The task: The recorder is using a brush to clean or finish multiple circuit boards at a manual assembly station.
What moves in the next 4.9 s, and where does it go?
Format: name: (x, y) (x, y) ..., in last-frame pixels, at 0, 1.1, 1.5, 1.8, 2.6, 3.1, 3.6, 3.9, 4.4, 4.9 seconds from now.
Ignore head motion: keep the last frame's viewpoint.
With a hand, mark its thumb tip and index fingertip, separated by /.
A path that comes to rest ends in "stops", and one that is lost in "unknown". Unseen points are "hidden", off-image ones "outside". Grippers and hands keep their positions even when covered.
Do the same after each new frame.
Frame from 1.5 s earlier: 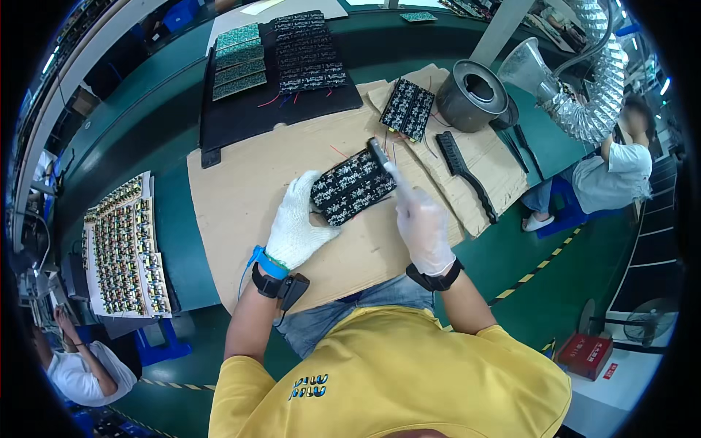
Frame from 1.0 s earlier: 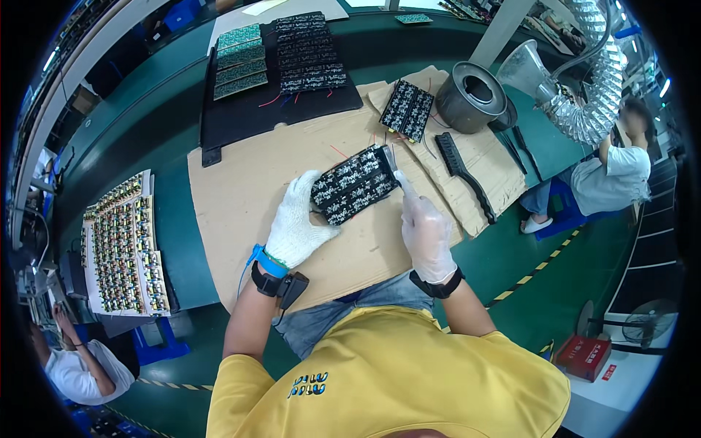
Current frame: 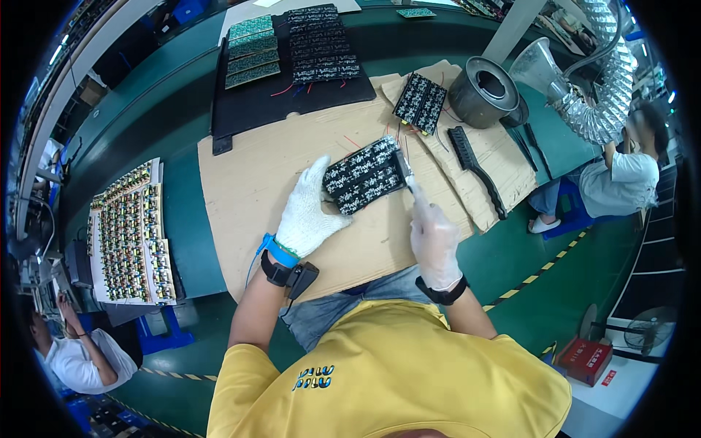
black circuit board with wires: (365, 175) (364, 173) (368, 167) (364, 163) (332, 96) stops
small black brush: (411, 183) (427, 170) (445, 169) (443, 177) (438, 177) (475, 177) (499, 157) (501, 163) stops
left hand: (348, 220)/(322, 159) (344, 218)/(322, 157) (359, 198)/(348, 153) (350, 190)/(349, 147) (315, 118)/(324, 86) (317, 116)/(324, 86) (365, 77)/(363, 53) (374, 31)/(365, 22) (353, 33)/(346, 26) (354, 25)/(345, 19)
right hand: (406, 221)/(401, 189) (435, 198)/(438, 167) (449, 190)/(449, 169) (449, 196)/(448, 174) (445, 199)/(445, 177) (474, 190)/(478, 172) (501, 175)/(508, 165) (476, 187)/(482, 180) (464, 189)/(464, 190) (470, 188)/(466, 195)

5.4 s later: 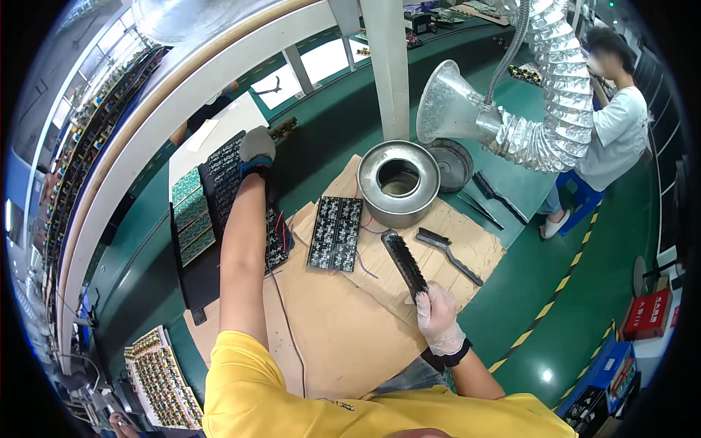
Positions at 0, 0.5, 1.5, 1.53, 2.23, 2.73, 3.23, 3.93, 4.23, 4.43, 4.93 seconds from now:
large black brush: (412, 275) (416, 283) (305, 369) (302, 373) (301, 375) (317, 362) (312, 362) (289, 393) (292, 387) (296, 388) (317, 344)
green circuit board: (280, 131) (255, 335) (283, 380) (284, 376) (287, 374) (289, 373) (288, 372) (284, 373) (285, 372) stops
left hand: (268, 137)/(266, 135) (235, 323)/(237, 311) (315, 375)/(286, 354) (316, 376)/(287, 353) unknown
right hand: (418, 292)/(418, 297) (417, 288)/(420, 289) (360, 357)/(341, 338) (358, 363)/(339, 346) (360, 368)/(339, 354) (368, 358)/(351, 341) (367, 345)/(353, 326) (351, 373)/(329, 357) (352, 370)/(331, 357) (358, 365)/(340, 350) (359, 336)/(346, 318)

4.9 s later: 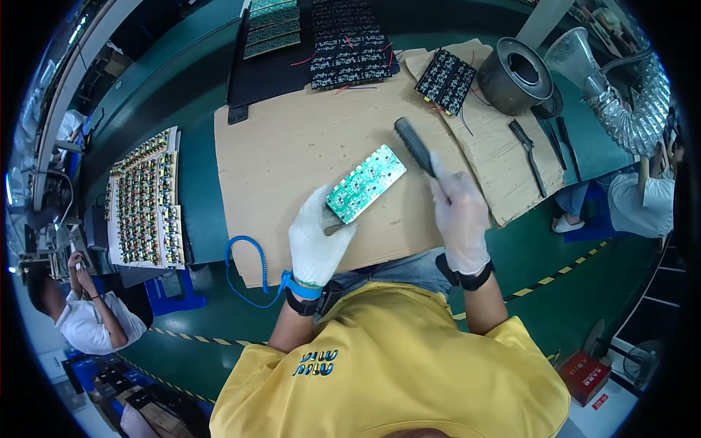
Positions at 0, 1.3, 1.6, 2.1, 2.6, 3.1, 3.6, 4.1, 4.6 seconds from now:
large black brush: (423, 157) (438, 146) (436, 142) (430, 145) (429, 145) (434, 143) stops
green circuit board: (366, 183) (350, 163) (350, 159) (271, 68) (280, 57) (276, 61) stops
left hand: (355, 227)/(332, 188) (303, 162)/(339, 159) (305, 163)/(339, 157) (251, 89)/(258, 65) (261, 71)/(273, 59) (296, 130)/(300, 117) (296, 232)/(302, 228) (257, 166)/(282, 177) (286, 149)/(307, 169)
right hand: (431, 187)/(429, 160) (446, 164)/(435, 146) (445, 163)/(435, 145) (441, 164)/(431, 147) (437, 165)/(428, 147) (440, 164)/(431, 146) (444, 162)/(436, 146) stops

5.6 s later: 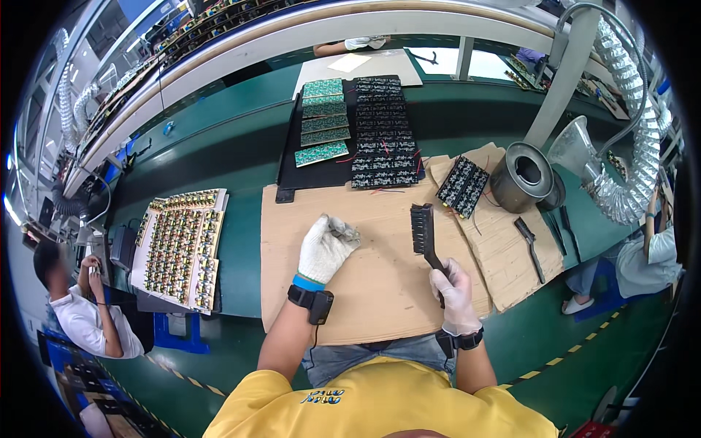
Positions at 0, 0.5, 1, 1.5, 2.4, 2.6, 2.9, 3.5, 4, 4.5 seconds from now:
large black brush: (429, 251) (405, 264) (398, 267) (399, 267) (403, 264) (404, 266) (402, 266) (394, 265) stops
left hand: (322, 215)/(333, 229) (340, 229)/(349, 228) (364, 249)/(366, 236) (364, 250)/(367, 239) (365, 244)/(366, 241) (367, 246)/(366, 244) (365, 249)/(361, 248) (360, 247)/(355, 249) stops
right hand: (431, 272)/(432, 271) (411, 287)/(416, 274) (408, 291)/(412, 274) (409, 291)/(414, 274) (411, 287)/(417, 273) (411, 286)/(418, 272) (409, 286)/(416, 273) stops

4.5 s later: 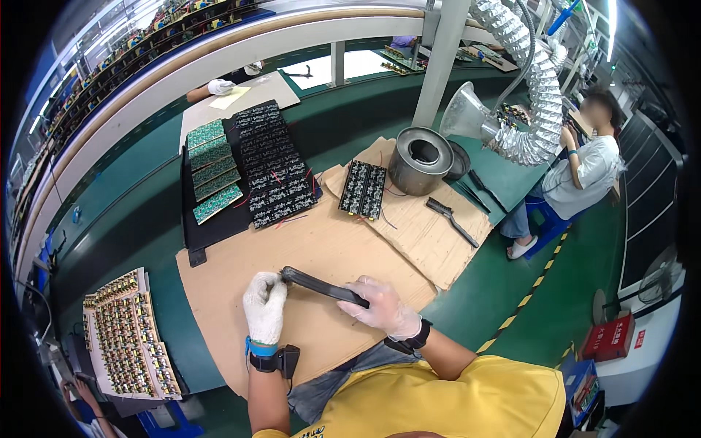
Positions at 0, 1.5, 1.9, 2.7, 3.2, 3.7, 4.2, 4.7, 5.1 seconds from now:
large black brush: (324, 288) (322, 286) (322, 286) (322, 268) (324, 268) (339, 254) stops
left hand: (281, 286)/(281, 284) (276, 285)/(278, 284) (275, 282)/(278, 282) (249, 265)/(255, 270) (247, 270)/(250, 284) (258, 263)/(262, 276) (266, 261)/(271, 274) (280, 265)/(284, 279) (297, 271)/(293, 284)
right hand: (343, 305)/(347, 288) (341, 304)/(345, 291) (341, 303)/(344, 291) (339, 289)/(339, 280) (339, 290)/(337, 283) (355, 273)/(346, 278) (357, 266)/(349, 272) (353, 268)/(347, 276) (355, 270)/(353, 271)

